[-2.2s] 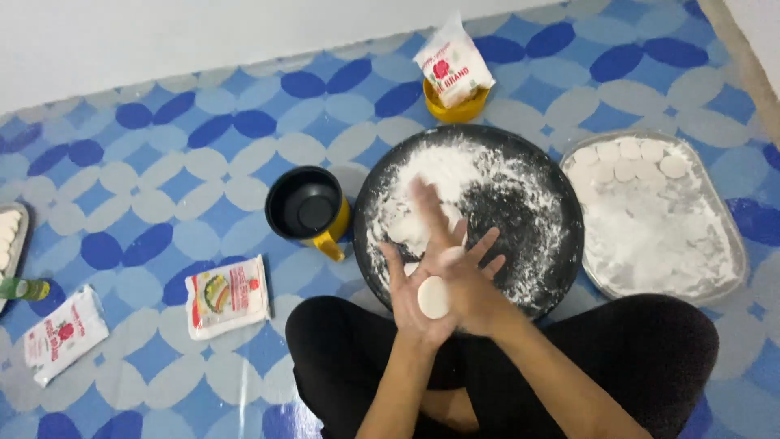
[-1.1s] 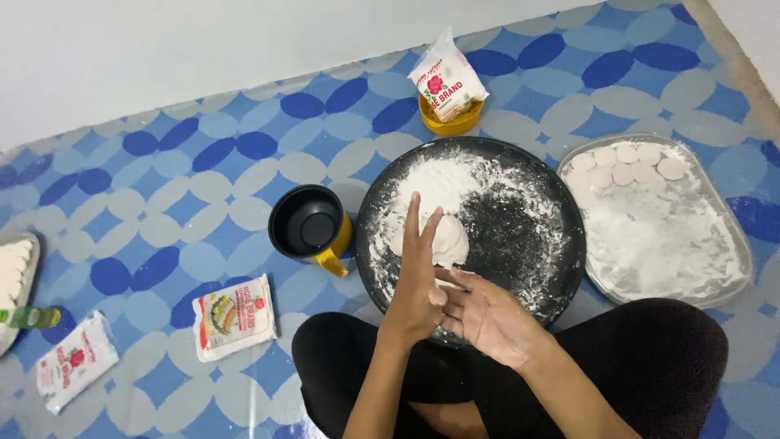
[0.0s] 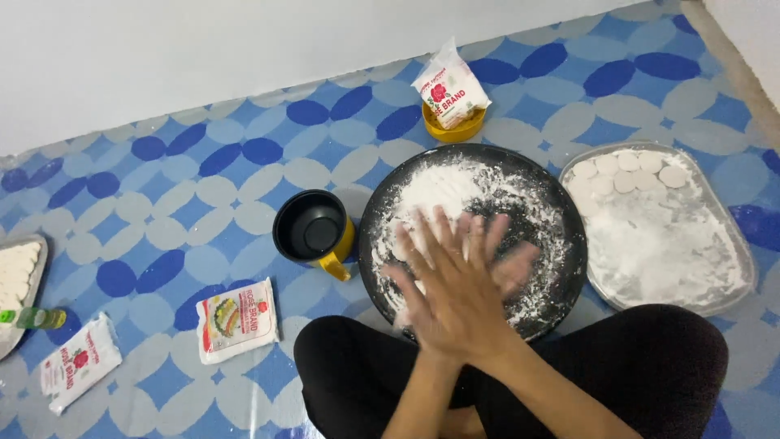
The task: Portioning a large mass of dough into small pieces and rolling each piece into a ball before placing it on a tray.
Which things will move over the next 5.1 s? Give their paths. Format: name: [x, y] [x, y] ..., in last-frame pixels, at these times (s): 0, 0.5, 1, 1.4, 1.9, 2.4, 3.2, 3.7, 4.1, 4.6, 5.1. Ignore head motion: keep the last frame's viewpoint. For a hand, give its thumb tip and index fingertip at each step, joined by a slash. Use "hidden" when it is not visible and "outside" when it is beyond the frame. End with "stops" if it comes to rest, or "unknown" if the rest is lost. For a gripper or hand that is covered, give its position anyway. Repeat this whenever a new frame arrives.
flattened white dough disc: hidden hidden [425, 303] [434, 307] [447, 314] [418, 296] [425, 299] [429, 301] [429, 292] [450, 292] [426, 291]
left hand: [388, 273]/[400, 220] [393, 249]/[449, 227] [369, 261]/[419, 222] [393, 298]/[429, 213] [381, 292]/[427, 222] [356, 260]/[425, 216] [385, 260]/[456, 219] [369, 265]/[426, 224] [370, 275]/[402, 212] [444, 301]/[444, 216] [358, 258]/[429, 212]
right hand: [503, 292]/[493, 186] [393, 260]/[410, 211] [418, 265]/[418, 222] [473, 266]/[416, 278] [448, 308]/[430, 294] [525, 364]/[488, 244] [528, 265]/[485, 170] [501, 262]/[499, 183] [539, 238]/[463, 215] [468, 280]/[448, 281] [410, 363]/[420, 304]

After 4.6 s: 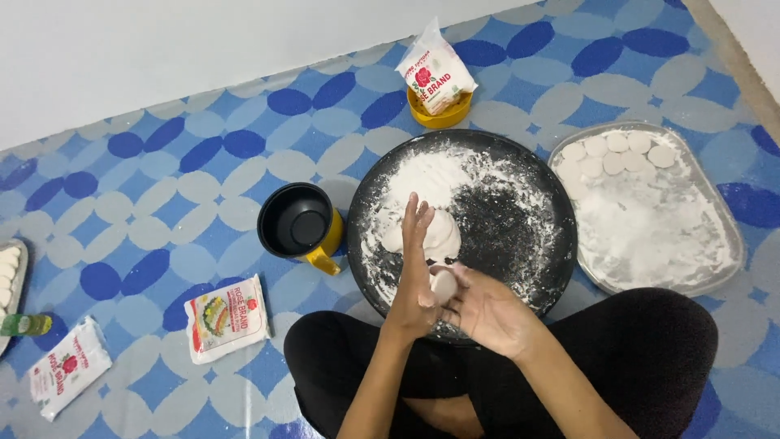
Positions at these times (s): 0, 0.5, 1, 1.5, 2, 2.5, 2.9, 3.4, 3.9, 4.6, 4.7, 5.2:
flattened white dough disc: [442, 287] [419, 285] [423, 295] [428, 306] [411, 286] [430, 283] [422, 290] [563, 173] [627, 178] [619, 181] [618, 183] [613, 182]
left hand: [433, 298]/[434, 209] [350, 254]/[421, 204] [377, 279]/[437, 226] [361, 269]/[436, 229] [345, 272]/[389, 206] [400, 274]/[444, 215] [364, 256]/[394, 207] [405, 249]/[420, 281] [361, 258]/[395, 281] [362, 263]/[397, 274] [361, 265]/[397, 275] [356, 270]/[396, 275]
right hand: [462, 272]/[442, 274] [403, 360]/[412, 300] [431, 265]/[428, 198] [468, 243]/[431, 181] [506, 233]/[461, 225] [447, 274]/[431, 273] [430, 293]/[418, 283] [542, 180]/[542, 171] [615, 188]/[610, 184] [610, 194]/[617, 181] [621, 198]/[618, 183] [611, 189]/[613, 182]

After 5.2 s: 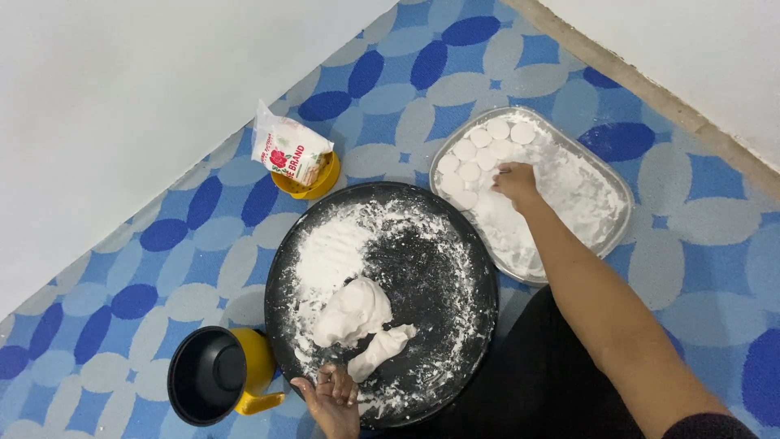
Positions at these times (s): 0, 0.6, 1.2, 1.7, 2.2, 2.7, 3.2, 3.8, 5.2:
flattened white dough disc: [489, 180] [469, 196] stops
short strip of white dough: [381, 350] [381, 350] [381, 350] hidden hidden hidden [364, 344] [376, 335] [377, 337]
left hand: [288, 385]/[334, 366] [289, 382]/[333, 364] [296, 353]/[335, 318] [289, 353]/[333, 305] [301, 346]/[350, 310] [301, 347]/[355, 308] [395, 345]/[379, 316] [395, 331]/[389, 315] [401, 326]/[396, 315]
right hand: [497, 178]/[497, 170] [499, 181]/[494, 174] [407, 229]/[398, 213] [361, 368]/[341, 341] [363, 368]/[336, 337] [357, 366]/[341, 343] [393, 310]/[382, 301] [406, 321]/[399, 309] [405, 326]/[402, 314]

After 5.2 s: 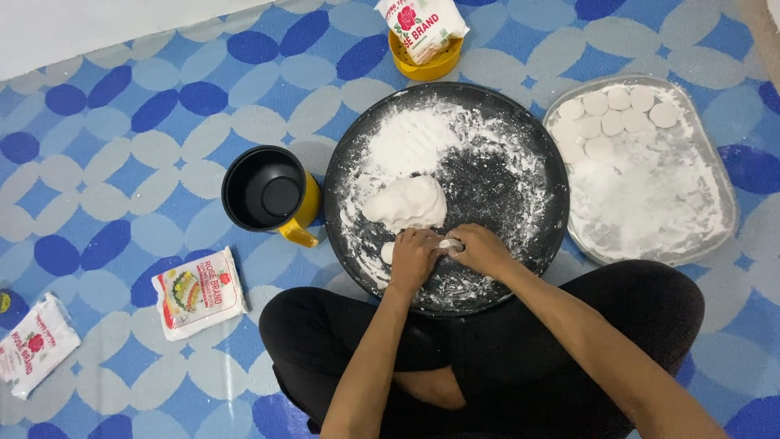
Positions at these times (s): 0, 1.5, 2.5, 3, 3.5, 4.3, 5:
left hand: [444, 249]/[443, 239] [443, 243]/[435, 229] [383, 218]/[377, 215] [379, 217]/[373, 214] [384, 218]/[377, 217] [384, 215]/[376, 215] [451, 252]/[442, 223]
right hand: [451, 250]/[450, 240] [471, 239]/[475, 238] [420, 285]/[418, 281] [427, 285]/[427, 278] [424, 278]/[425, 275] [431, 275]/[426, 272] [457, 247]/[442, 240]

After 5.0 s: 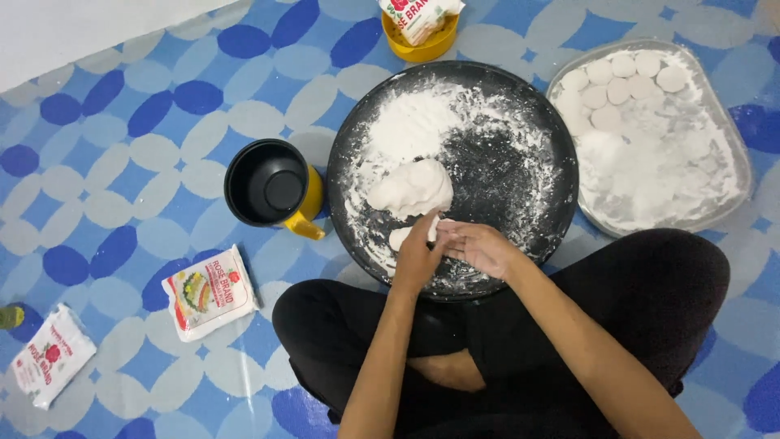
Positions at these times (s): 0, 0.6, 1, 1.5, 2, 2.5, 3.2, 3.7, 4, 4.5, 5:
short strip of white dough: [418, 234] [433, 226] [439, 226] stops
small white dough ball: hidden hidden hidden [421, 223] [419, 238] [430, 225] [431, 227] [439, 233] [419, 243] [425, 221] [411, 245]
left hand: [449, 235]/[438, 208] [387, 212]/[410, 227] [414, 214]/[411, 204] [404, 207]/[419, 208] [399, 210]/[420, 236] [431, 224]/[427, 206] [428, 234]/[426, 210] [422, 224]/[433, 206] [393, 208]/[429, 237] [366, 212]/[426, 203] [371, 211]/[437, 196]
right hand: [455, 231]/[440, 225] [463, 230]/[454, 214] [460, 228]/[453, 225] [455, 219]/[456, 206] [453, 219]/[442, 203] [440, 240]/[428, 214] [437, 245]/[429, 219] [441, 238]/[437, 222] [423, 267]/[424, 221] [430, 237]/[432, 209] [414, 257]/[408, 251]

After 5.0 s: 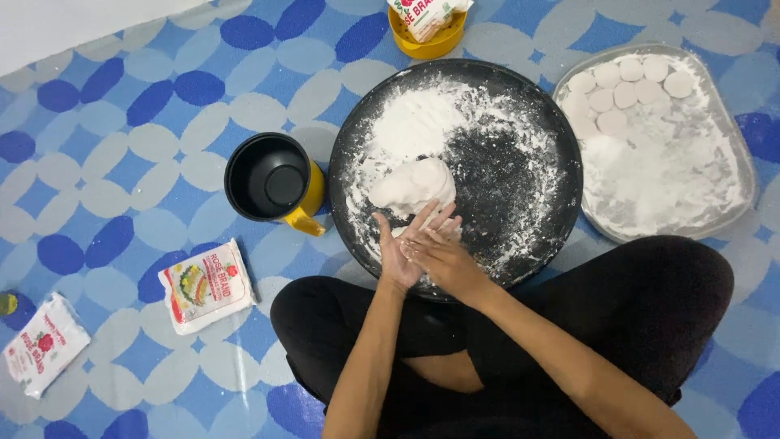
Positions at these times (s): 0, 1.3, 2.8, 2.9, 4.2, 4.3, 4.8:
small white dough ball: [409, 248] [406, 248] hidden hidden [422, 234] [422, 232] [441, 232]
left hand: [370, 213]/[436, 199] [360, 218]/[416, 193] [365, 218]/[416, 205] [366, 216]/[415, 204] [417, 225]/[427, 209] [421, 222]/[422, 210] [430, 235]/[433, 217]
right hand: [413, 259]/[407, 253] [408, 253]/[404, 248] [485, 212]/[479, 254] [487, 210]/[481, 255] [436, 253]/[434, 221] [434, 252]/[438, 217] [444, 237]/[439, 220]

